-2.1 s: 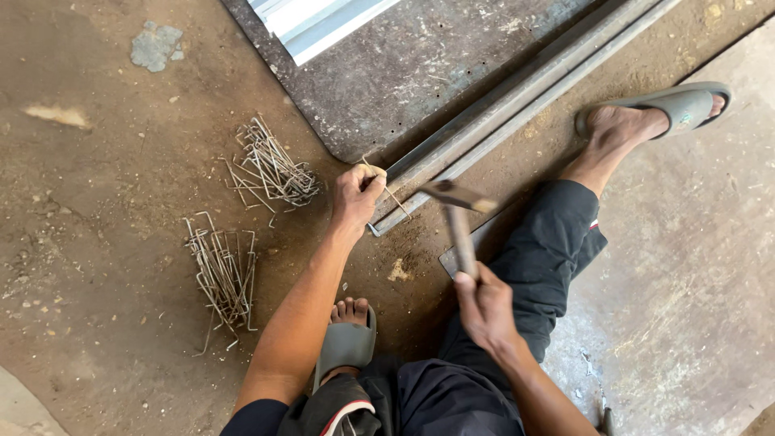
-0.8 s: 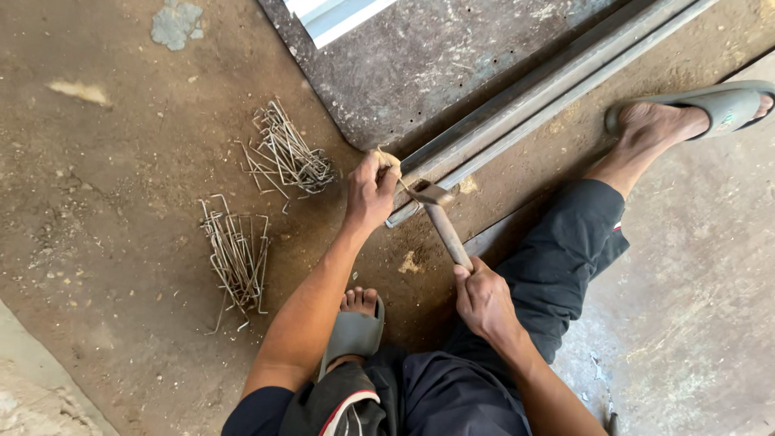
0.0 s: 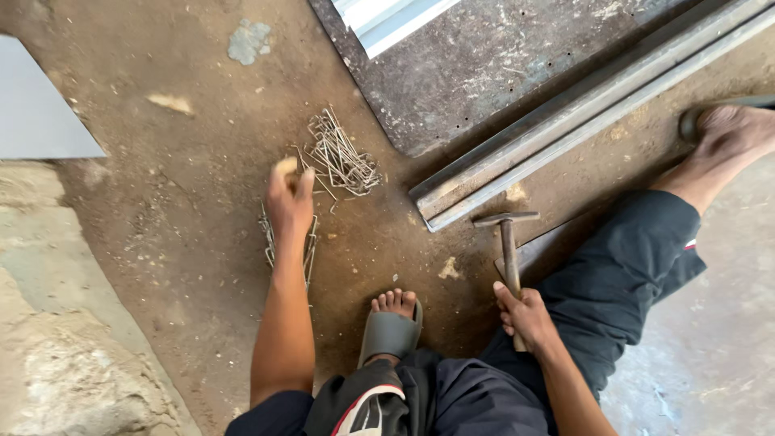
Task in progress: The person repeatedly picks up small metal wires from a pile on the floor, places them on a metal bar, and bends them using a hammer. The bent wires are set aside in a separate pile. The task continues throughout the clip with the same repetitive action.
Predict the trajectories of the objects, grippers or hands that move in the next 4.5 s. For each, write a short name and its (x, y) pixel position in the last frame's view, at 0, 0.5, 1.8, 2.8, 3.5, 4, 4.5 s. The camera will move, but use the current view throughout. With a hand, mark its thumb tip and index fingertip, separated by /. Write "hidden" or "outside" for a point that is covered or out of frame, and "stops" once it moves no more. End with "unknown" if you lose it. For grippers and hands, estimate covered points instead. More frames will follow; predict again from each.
hammer with wooden handle: (509, 252) (507, 250) (505, 240) (491, 239) (493, 224) (504, 254) (500, 256)
left hand: (311, 173)/(296, 165) (305, 261)/(299, 262) (442, 180)/(437, 178) (436, 171)/(430, 172) (429, 173)/(422, 170) (321, 232)/(311, 229) (319, 248)/(309, 237)
right hand: (498, 283)/(506, 306) (494, 280)/(502, 304) (507, 285)/(509, 296) (501, 280)/(502, 290) (506, 273)/(508, 298) (491, 283)/(498, 307) (490, 282)/(494, 309)

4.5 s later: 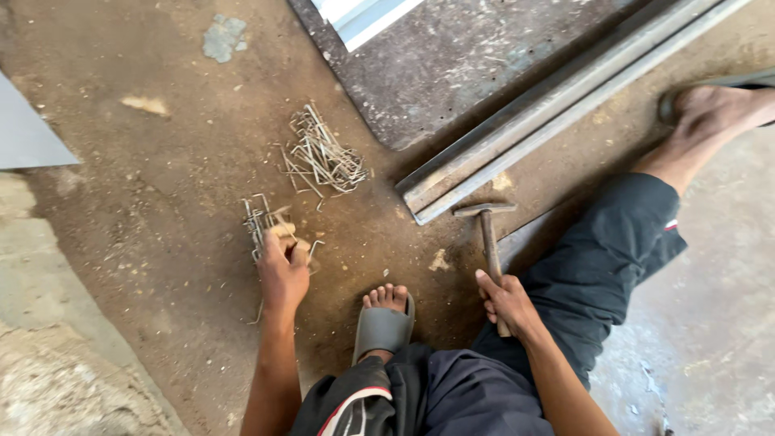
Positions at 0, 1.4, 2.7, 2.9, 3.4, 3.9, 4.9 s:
hammer with wooden handle: (490, 242) (479, 230) (493, 217) (495, 233) (495, 237) (493, 234) (477, 229)
thin bent metal wire: hidden (427, 179) (413, 176) (349, 171) hidden hidden hidden
thin bent metal wire: (298, 253) (298, 253) (298, 253) (303, 256) (309, 261) (405, 198) (412, 180)
left hand: (308, 244)/(297, 233) (424, 166)/(424, 167) (403, 164)/(407, 165) (334, 155)/(332, 150) (311, 262)/(305, 263) (390, 175)/(396, 175) (417, 162)/(419, 165)
right hand: (481, 269)/(486, 296) (483, 271)/(490, 289) (501, 260)/(494, 287) (502, 268)/(493, 299) (498, 265)/(492, 294) (495, 271)/(493, 297) (480, 268)/(489, 286)

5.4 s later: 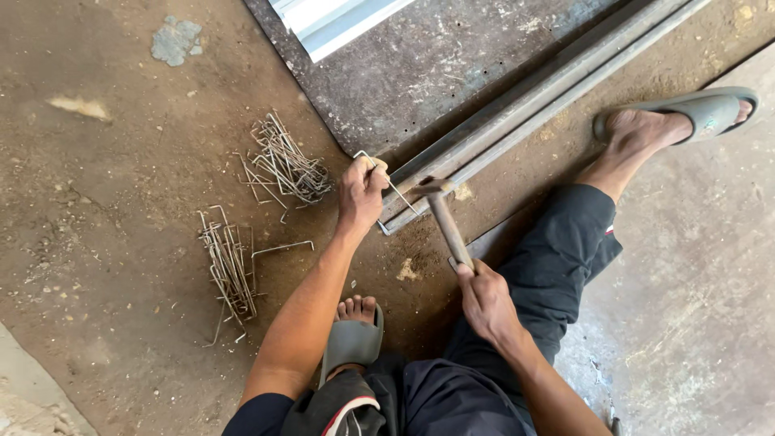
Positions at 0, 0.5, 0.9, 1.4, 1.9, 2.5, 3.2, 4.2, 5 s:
hammer with wooden handle: (444, 220) (437, 222) (461, 241) (463, 240) (465, 248) (517, 243) (450, 241) (454, 221) (455, 245)
thin bent metal wire: (282, 247) (282, 247) (282, 247) (297, 238) (395, 194) (400, 198) (394, 190) (379, 181) hidden
left hand: (380, 165)/(382, 171) (387, 168)/(389, 171) (297, 157)/(290, 154) (300, 241)/(296, 234) (389, 178)/(395, 179) (392, 182)/(397, 182) (384, 173)/(389, 175) (367, 170)/(370, 172) (244, 253)/(235, 256)
right hand: (460, 267)/(463, 275) (457, 265)/(465, 281) (469, 273)/(463, 301) (468, 268)/(462, 295) (467, 287)/(463, 303) (501, 295)/(491, 299) (461, 280)/(462, 291) (465, 266)/(462, 292) (445, 274)/(455, 300)

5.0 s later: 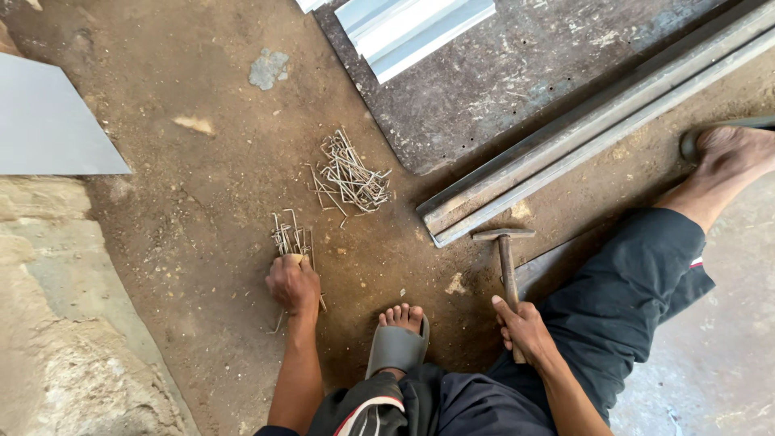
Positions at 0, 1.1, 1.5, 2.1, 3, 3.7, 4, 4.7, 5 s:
hammer with wooden handle: (507, 266) (525, 273) (502, 275) (490, 257) (485, 246) (509, 263) (512, 268) stops
thin bent metal wire: hidden (453, 211) (449, 208) (444, 203) (443, 200) (339, 185) hidden hidden hidden
left hand: (305, 256)/(297, 258) (439, 183)/(444, 185) (441, 184)/(443, 189) (435, 177)/(435, 182) (436, 177)/(433, 182) (333, 165)/(332, 170) (307, 249)/(293, 245) (302, 275)/(294, 262) (404, 205)/(409, 205)
right hand: (495, 296)/(504, 324) (520, 313)/(524, 329) (507, 306)/(508, 313) (498, 291)/(502, 306) (501, 290)/(513, 309) (510, 291)/(507, 319) (501, 296)/(505, 320) (495, 297)/(500, 320) (510, 289)/(505, 321)

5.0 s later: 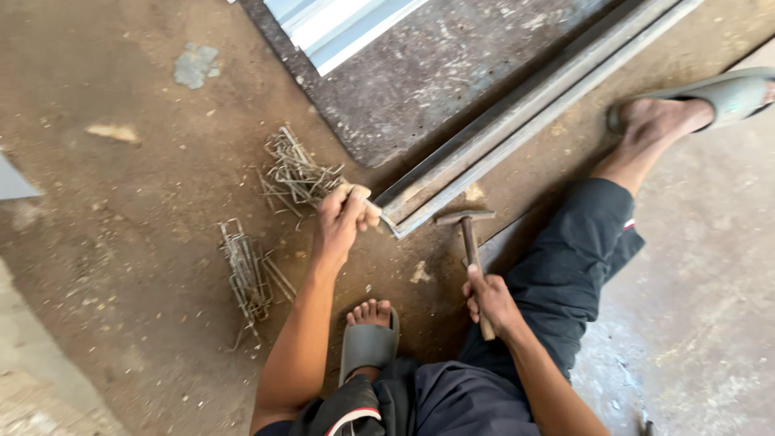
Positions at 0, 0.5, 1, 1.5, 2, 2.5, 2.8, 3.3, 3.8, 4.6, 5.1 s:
hammer with wooden handle: (471, 247) (470, 263) (627, 415) (462, 235) (458, 234) (467, 222) (474, 245) (476, 241) (477, 242) (487, 254) (469, 234)
thin bent metal wire: (373, 208) (401, 193) (403, 193) (400, 191) (399, 189) (395, 187) (300, 179) hidden hidden hidden hidden
left hand: (360, 194)/(365, 194) (394, 178)/(397, 180) (395, 177)/(398, 181) (390, 172)/(392, 177) (390, 172)/(391, 174) (385, 177)/(387, 179) (287, 159)/(293, 166) (288, 271)/(274, 282) (279, 284)/(268, 292) (401, 182)/(403, 181) (396, 175)/(400, 179)
right hand: (470, 266)/(468, 297) (476, 291)/(477, 296) (570, 366)/(542, 344) (475, 276)/(478, 286) (471, 268)/(474, 277) (481, 265)/(484, 290) (480, 275)/(477, 304) (475, 269)/(476, 296) (472, 271)/(477, 297) (479, 293)/(484, 306) (480, 275)/(480, 285)

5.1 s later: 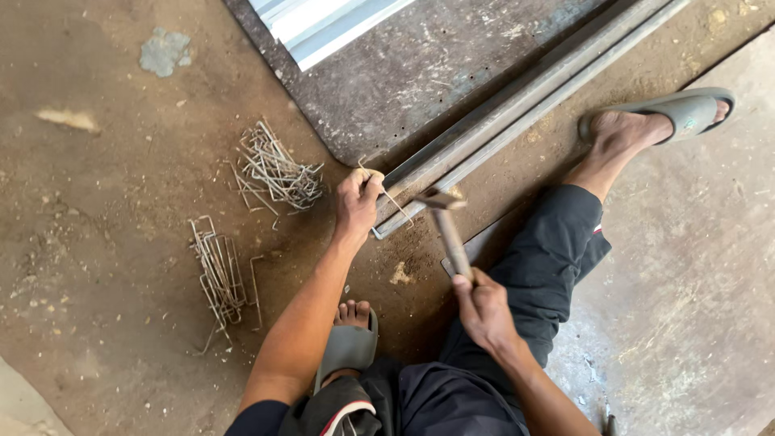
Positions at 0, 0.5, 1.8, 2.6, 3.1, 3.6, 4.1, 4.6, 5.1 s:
hammer with wooden handle: (449, 235) (449, 237) (455, 229) (454, 247) (460, 250) (455, 260) (602, 401) (432, 231) (442, 242)
thin bent metal wire: (386, 194) (385, 194) (366, 191) (230, 192) stops
thin bent metal wire: hidden hidden hidden (252, 272) (374, 196) (389, 192) stops
left hand: (378, 176)/(382, 180) (375, 179)/(376, 182) (355, 176)/(357, 178) (255, 276)/(246, 281) (363, 183)/(367, 184) (387, 179)/(385, 183) (384, 176)/(385, 184) (378, 172)/(376, 177) (379, 170)/(378, 174)
right hand: (460, 275)/(460, 285) (457, 277)/(457, 293) (464, 273)/(459, 298) (451, 273)/(454, 296) (459, 272)/(456, 297) (457, 291)/(457, 296) (472, 301)/(475, 308) (447, 270)/(456, 282) (454, 268)/(460, 281)

